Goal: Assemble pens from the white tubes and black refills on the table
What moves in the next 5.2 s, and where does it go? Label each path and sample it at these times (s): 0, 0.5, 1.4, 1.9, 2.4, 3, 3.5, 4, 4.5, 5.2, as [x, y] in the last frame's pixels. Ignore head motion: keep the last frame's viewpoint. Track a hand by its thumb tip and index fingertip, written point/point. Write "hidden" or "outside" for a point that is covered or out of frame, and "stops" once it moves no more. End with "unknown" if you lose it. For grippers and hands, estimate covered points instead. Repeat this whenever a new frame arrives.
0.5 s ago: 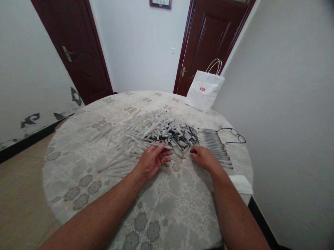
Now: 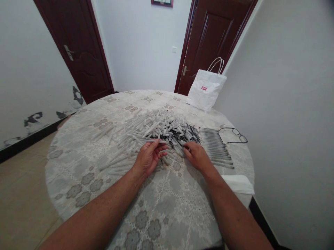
white pen tube: [156, 141] [155, 141] [157, 143] [158, 144] [160, 145] stops
black pen refill: [180, 145] [170, 143] [173, 146] [173, 147] hidden hidden hidden hidden hidden hidden
left hand: [159, 141]/[161, 142] [159, 140]/[160, 142] [164, 143]/[164, 143] [165, 145]/[166, 144] [167, 146]/[167, 145] [169, 148]/[169, 148] stops
right hand: [185, 150]/[182, 148] [175, 149]/[174, 150] [178, 148]/[177, 147] [176, 149]/[175, 147] [176, 149]/[175, 147] [177, 149]/[177, 155] [178, 149]/[177, 155] [178, 150]/[176, 153] [177, 151]/[176, 152] [178, 150]/[177, 157]

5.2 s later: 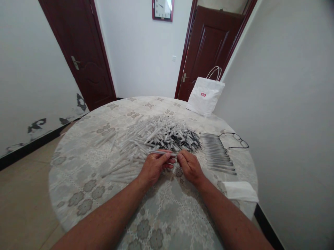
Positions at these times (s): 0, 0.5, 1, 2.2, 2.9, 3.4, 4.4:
white pen tube: [164, 153] [164, 154] [165, 154] [190, 147] [190, 147] [191, 147] [185, 148]
left hand: [171, 154]/[171, 153] [170, 154]/[171, 154] [171, 155]/[172, 155] [173, 168]/[177, 165] [171, 163]/[173, 161] [176, 161]/[176, 162] [171, 155]/[171, 151]
right hand: [180, 156]/[179, 163] [180, 157]/[178, 161] [181, 156]/[182, 165] [203, 146]/[202, 145] [203, 146]/[201, 145] stops

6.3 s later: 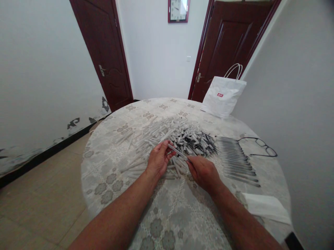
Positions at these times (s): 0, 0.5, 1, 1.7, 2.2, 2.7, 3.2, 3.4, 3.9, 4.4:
white pen tube: [178, 152] [180, 154] [187, 154] [229, 140] [224, 136] [228, 137] stops
white pen tube: hidden hidden hidden hidden hidden hidden [192, 162] [192, 161] [193, 144] [178, 149]
left hand: [168, 142]/[169, 143] [170, 144]/[173, 144] [180, 149]/[180, 148] [188, 165]/[190, 166] [186, 165]/[187, 165] [181, 160]/[183, 160] [180, 160]/[182, 160] [181, 161]/[182, 161] [184, 159]/[186, 157] [179, 148]/[181, 149]
right hand: [189, 163]/[187, 161] [192, 161]/[190, 164] [192, 159]/[190, 158] [235, 145]/[233, 144] [229, 141]/[228, 140] [216, 152]/[215, 152] [195, 163]/[198, 160] [198, 162]/[199, 162] [208, 148]/[204, 145] [194, 158]/[190, 154]

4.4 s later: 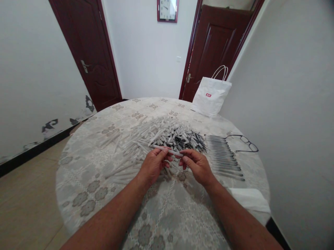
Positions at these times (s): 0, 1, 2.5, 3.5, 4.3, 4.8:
white pen tube: [167, 150] [162, 148] [170, 155] [161, 146] [159, 145] [166, 151]
black pen refill: hidden [201, 147] [183, 157] [198, 141] [196, 142] [182, 158]
left hand: [168, 149]/[171, 150] [165, 147]/[164, 148] [175, 158]/[177, 161] [161, 145]/[161, 147] [160, 144]/[159, 146] [171, 152]/[170, 151]
right hand: [183, 158]/[180, 154] [201, 153]/[201, 150] [184, 157]/[182, 156] [200, 145]/[201, 146] [198, 148]/[199, 148] [184, 160]/[184, 158]

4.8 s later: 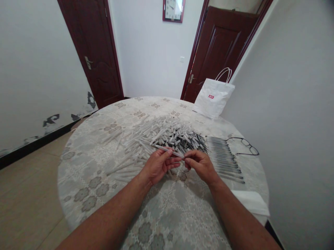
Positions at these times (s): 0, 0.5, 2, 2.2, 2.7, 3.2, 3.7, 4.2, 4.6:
black pen refill: [184, 158] [187, 145] [180, 150] [181, 150] [182, 152] hidden hidden hidden hidden
right hand: [186, 160]/[186, 158] [190, 151]/[188, 150] [183, 158]/[179, 152] [184, 157]/[181, 150] [183, 157]/[179, 152] [184, 158]/[184, 155] [185, 157]/[183, 157] [185, 159]/[185, 154] [186, 158]/[184, 166]

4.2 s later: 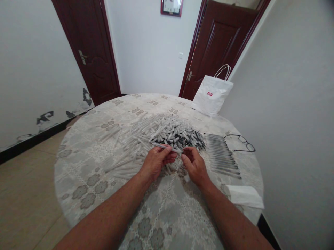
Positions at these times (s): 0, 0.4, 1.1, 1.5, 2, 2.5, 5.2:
left hand: [172, 148]/[171, 148] [173, 149]/[172, 150] [173, 150]/[173, 151] [173, 149]/[172, 151] [173, 149]/[172, 151] [173, 149]/[173, 152] [174, 157]/[174, 158]
right hand: [184, 156]/[183, 151] [185, 155]/[183, 163] [185, 155]/[184, 164] [184, 157]/[183, 157] [184, 157]/[184, 156] [185, 155]/[185, 164] unknown

